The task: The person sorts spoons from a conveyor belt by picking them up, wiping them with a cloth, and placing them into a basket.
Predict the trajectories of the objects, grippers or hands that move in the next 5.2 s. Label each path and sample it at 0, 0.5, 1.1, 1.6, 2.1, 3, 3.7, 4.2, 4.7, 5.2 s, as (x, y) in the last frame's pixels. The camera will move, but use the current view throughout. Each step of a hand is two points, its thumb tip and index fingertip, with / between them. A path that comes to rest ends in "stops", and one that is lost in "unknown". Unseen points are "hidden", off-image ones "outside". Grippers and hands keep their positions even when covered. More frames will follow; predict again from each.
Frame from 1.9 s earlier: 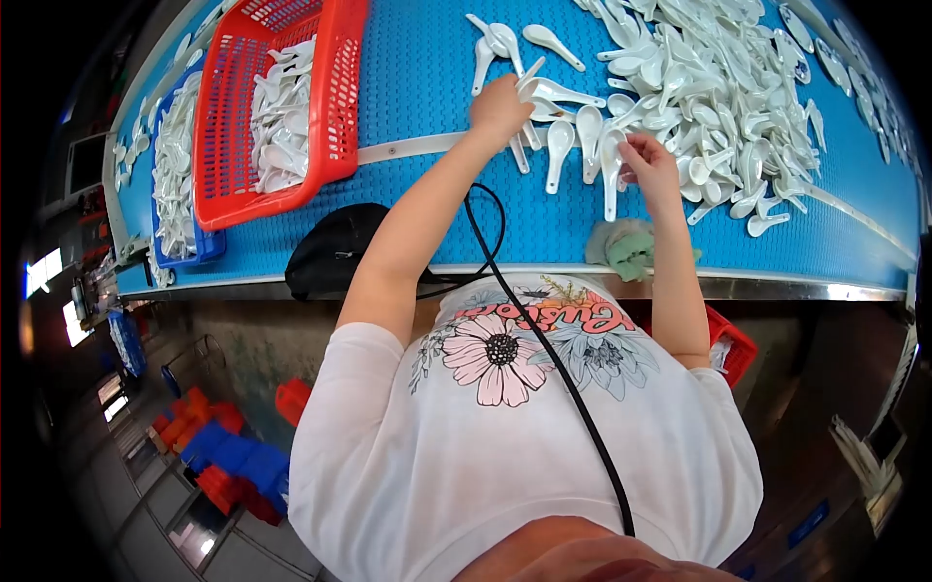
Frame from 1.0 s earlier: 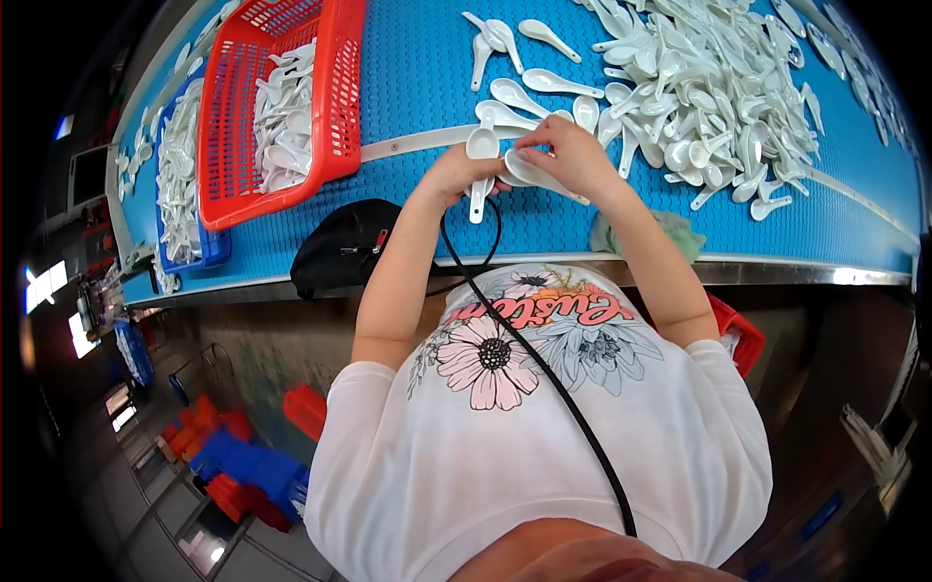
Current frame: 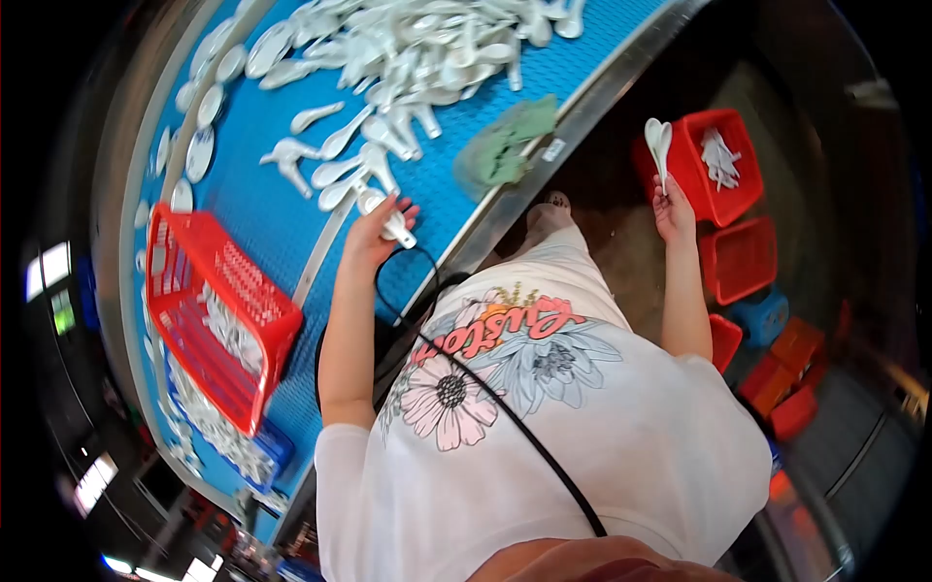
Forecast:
green cloth: (504, 145) (504, 145) (504, 145) (408, 176) (374, 181) (320, 252) (305, 421) (428, 514) (412, 513) (397, 512)
white spoon: (658, 148) (721, 198) hidden hidden hidden hidden hidden hidden hidden hidden
bunch of white spoons: (383, 215) (392, 193) (370, 235) (368, 248) (263, 298) hidden hidden hidden hidden hidden
left hand: (390, 195)/(396, 197) (394, 171)/(390, 174) (378, 210)/(371, 219) (383, 233)/(377, 233) (275, 296)/(272, 297) (293, 240)/(318, 211) (338, 367)/(330, 350) (412, 477)/(416, 477) (415, 494)/(422, 503) (388, 485)/(401, 506)
right hand: (670, 180)/(663, 173) (735, 198)/(724, 192) (523, 79)/(506, 70) (408, 155)/(391, 155) (376, 182)/(364, 166) (336, 256)/(318, 219) (278, 418)/(288, 433) (443, 529)/(450, 518) (408, 537)/(419, 532) (379, 536)/(383, 527)

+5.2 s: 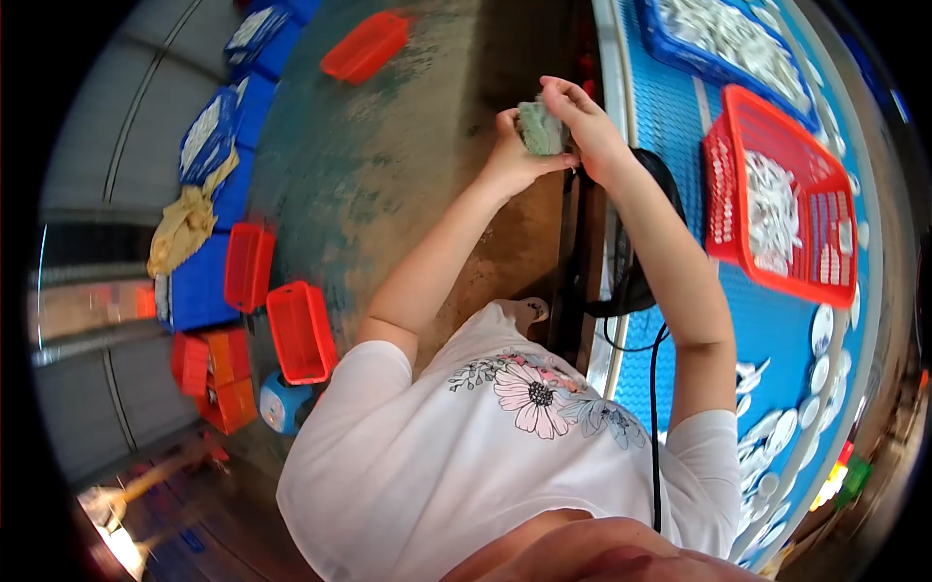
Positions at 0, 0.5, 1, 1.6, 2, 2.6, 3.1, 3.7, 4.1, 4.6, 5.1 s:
green cloth: (539, 128) (734, 307) (707, 459) (700, 464) (707, 388) (715, 439) (690, 389) (700, 415) (682, 417) (675, 409) (666, 484)
pair of white spoons: (749, 381) (749, 381) (749, 381) (749, 381) (746, 385) (720, 355) (731, 351) (727, 391) (720, 399) (717, 363) hidden
left hand: (566, 152)/(527, 116) (718, 264)/(723, 260) (773, 398)/(773, 389) (721, 416)/(724, 415) (751, 376)/(760, 390) (724, 345)/(735, 352) (768, 339)/(739, 362) (730, 398)/(716, 399) (720, 400)/(727, 390) (727, 381)/(721, 382) (783, 317)/(802, 289)
right hand: (553, 85)/(541, 82) (759, 362)/(758, 354) (691, 481)/(700, 477) (694, 456)/(709, 455) (698, 376)/(706, 378) (718, 436)/(724, 437) (693, 394)/(697, 390) (709, 413)/(717, 409) (705, 412)/(707, 398) (690, 401)/(696, 389) (676, 482)/(679, 478)

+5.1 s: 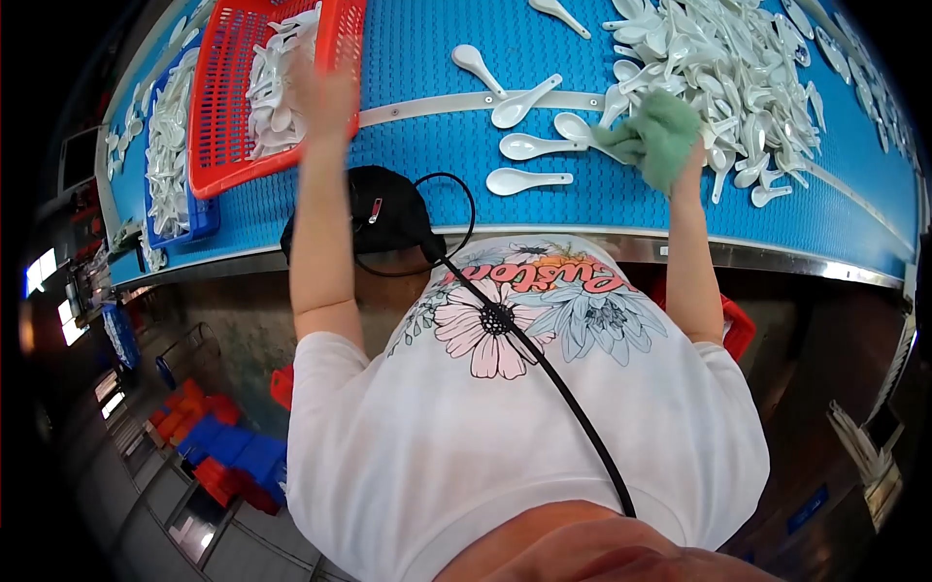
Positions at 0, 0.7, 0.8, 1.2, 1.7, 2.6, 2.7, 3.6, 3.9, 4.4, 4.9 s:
green cloth: (658, 137) (595, 136) (592, 132) (627, 109) (649, 146) (587, 130) (579, 133) (585, 83) (551, 131) (602, 162) (561, 165)
white spoon: (475, 65) (437, 82) (429, 115) (435, 132) (575, 111) (276, 313) (289, 332) hidden hidden hidden hidden
white spoon: (521, 103) (521, 103) (521, 103) (521, 103) (521, 103) (521, 103) (521, 103) (502, 81) (471, 108) (472, 127) (451, 136)
white spoon: (521, 180) (521, 180) (521, 180) (521, 180) (521, 180) (521, 180) (521, 180) (521, 180) (521, 180) (521, 180) (490, 164)
left hand: (351, 47)/(305, 42) (440, 98)/(440, 87) (432, 87)/(433, 84) (409, 85)/(449, 83) (574, 132)/(574, 116) (293, 301)/(286, 294) (313, 346)/(297, 341) (506, 99)/(500, 72) (477, 129)/(468, 112) (505, 136)/(489, 123) (476, 132)/(462, 115)
right hand: (654, 123)/(650, 111) (607, 124)/(608, 112) (607, 119)/(609, 105) (631, 116)/(638, 95) (658, 140)/(666, 117) (586, 150)/(590, 129) (586, 145)/(587, 127) (574, 103)/(576, 96) (558, 140)/(551, 117) (607, 183)/(616, 157) (568, 168)/(573, 143)

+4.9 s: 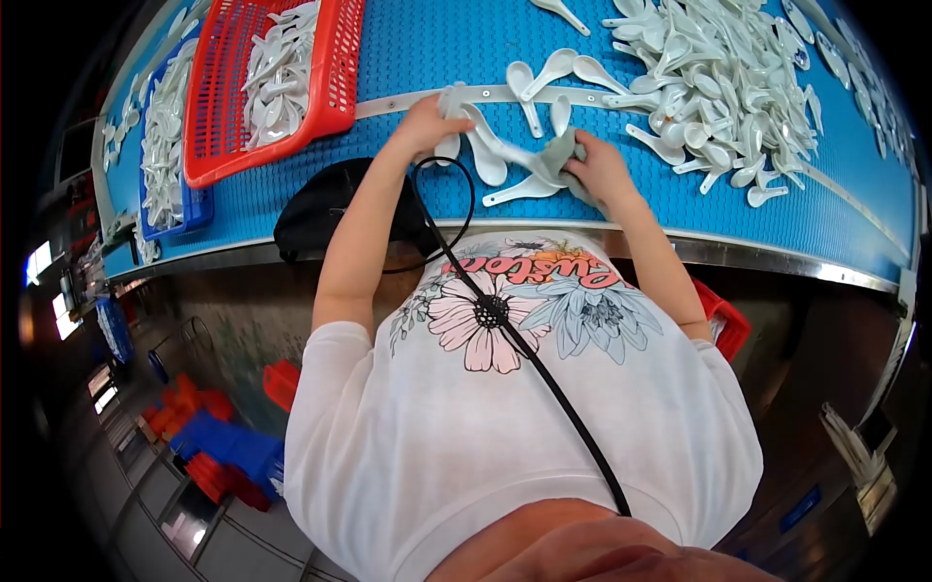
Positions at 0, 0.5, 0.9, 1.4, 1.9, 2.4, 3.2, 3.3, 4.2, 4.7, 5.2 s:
green cloth: (558, 160) (552, 79) (541, 84) (528, 21) (512, 18) outside (496, 53) (531, 43) (645, 187) stops
white spoon: (559, 10) (559, 10) (559, 10) (559, 10) (549, 81) (538, 66) hidden hidden hidden hidden hidden
white spoon: (449, 128) (234, 93) hidden hidden hidden hidden hidden hidden hidden hidden hidden
white spoon: (486, 157) (251, 57) hidden hidden hidden hidden hidden hidden hidden hidden hidden
white spoon: (552, 70) (552, 70) (552, 70) (552, 70) (552, 70) (468, 86) (404, 48) (323, 36) hidden hidden hidden
bunch of white spoons: hidden hidden hidden hidden hidden hidden hidden hidden (507, 91) (462, 89) (243, 84)
bunch of white spoons: hidden hidden hidden hidden hidden hidden hidden hidden (535, 195) (552, 126) (538, 134)
left hand: (473, 125)/(459, 108) (234, 65)/(216, 72) (469, 106)/(452, 69) (480, 126)/(461, 96) (473, 112)/(456, 89) (476, 117)/(452, 84) (401, 76)/(394, 70) (330, 66)/(323, 62) (508, 105)/(493, 70) (459, 84)/(445, 64) (223, 90)/(234, 78)
right hand: (564, 163)/(570, 138) (558, 94)/(550, 79) (542, 106)/(540, 87) (534, 33)/(538, 24) (511, 30)/(518, 25) outside (511, 44)/(527, 42) (542, 42)/(560, 33) (551, 184)/(552, 157) (564, 125)/(570, 115) (546, 143)/(550, 129)

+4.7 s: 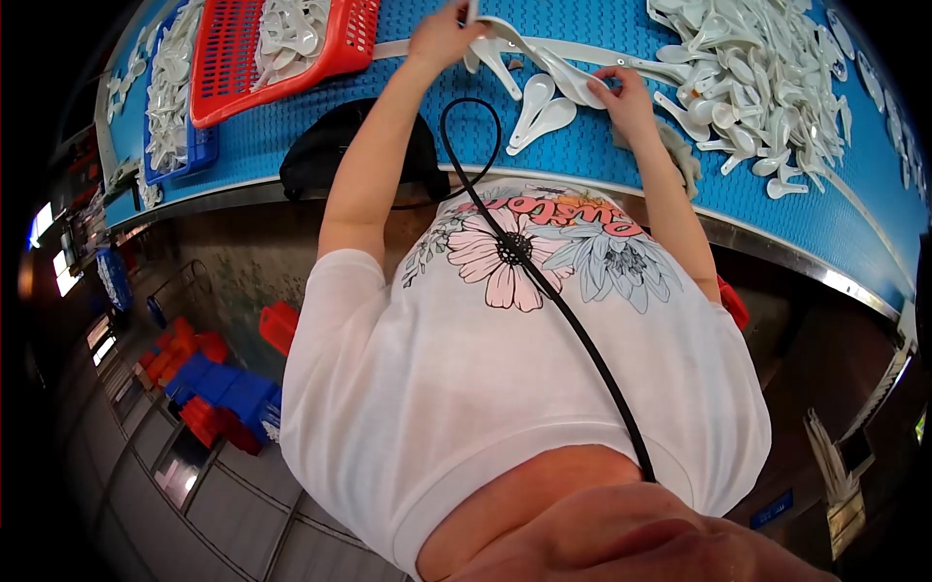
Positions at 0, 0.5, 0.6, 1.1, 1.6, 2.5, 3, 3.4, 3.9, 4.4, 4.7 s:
green cloth: (676, 153) (676, 153) (676, 153) (676, 153) (676, 153) (676, 153) (676, 153) (676, 153) (648, 143) (641, 126) (646, 128)
bunch of white spoons: (488, 36) (257, 22) (278, 52) (268, 83) (272, 40) hidden hidden hidden hidden hidden hidden
bunch of white spoons: (578, 83) (563, 89) (561, 86) (528, 110) (551, 98) (602, 109) outside hidden hidden hidden hidden
left hand: (486, 31)/(473, 10) (235, 29)/(247, 17) (254, 43)/(282, 23) (284, 60)/(314, 39) (234, 44)/(246, 34) (493, 67)/(494, 58) (289, 245)/(270, 235) (201, 249)/(162, 227) unknown
right hand: (591, 83)/(598, 75) (570, 99)/(575, 86) (572, 94)/(577, 82) (544, 108)/(546, 90) (566, 108)/(563, 85) (599, 127)/(608, 111) outside (532, 30)/(525, 21) (658, 163)/(676, 142) (651, 145)/(663, 136) (654, 141)/(664, 135)

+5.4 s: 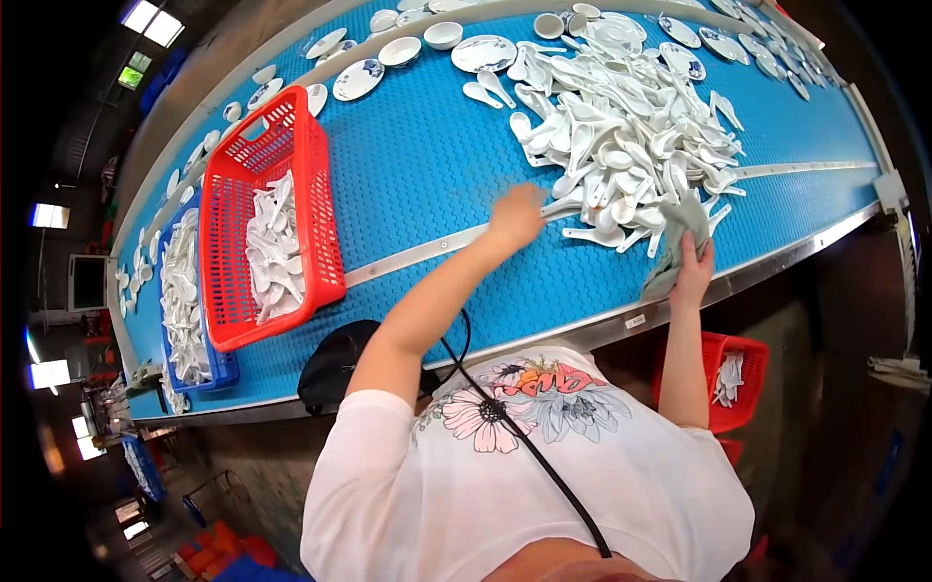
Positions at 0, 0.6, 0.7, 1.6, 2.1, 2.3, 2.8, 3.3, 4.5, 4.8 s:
green cloth: (677, 240) (581, 236) (547, 248) (473, 284) (598, 226) (588, 235) (481, 254) (475, 268) (575, 248) (545, 271)
pair of white spoons: (561, 208) (477, 242) (465, 251) (446, 294) hidden hidden hidden hidden hidden hidden
white spoon: hidden hidden hidden (439, 258) (439, 258) (439, 258) (371, 267) (283, 251) hidden hidden
white spoon: hidden hidden hidden hidden hidden hidden hidden hidden (423, 281) (492, 239)
left hand: (546, 213)/(545, 189) (458, 259)/(460, 257) (446, 263)/(449, 263) (445, 308)/(437, 299) (407, 237)/(407, 203) (464, 250)/(480, 233) (416, 270)/(427, 269) (302, 249)/(329, 238) (430, 237)/(434, 238) (493, 250)/(484, 235)
right hand: (687, 233)/(687, 226) (572, 256)/(590, 235) (542, 270)/(555, 246) (488, 287)/(482, 261) (583, 249)/(588, 221) (582, 261)/(585, 236) (494, 280)/(485, 247) (472, 280)/(469, 265) (571, 285)/(567, 257) (548, 293)/(551, 264)

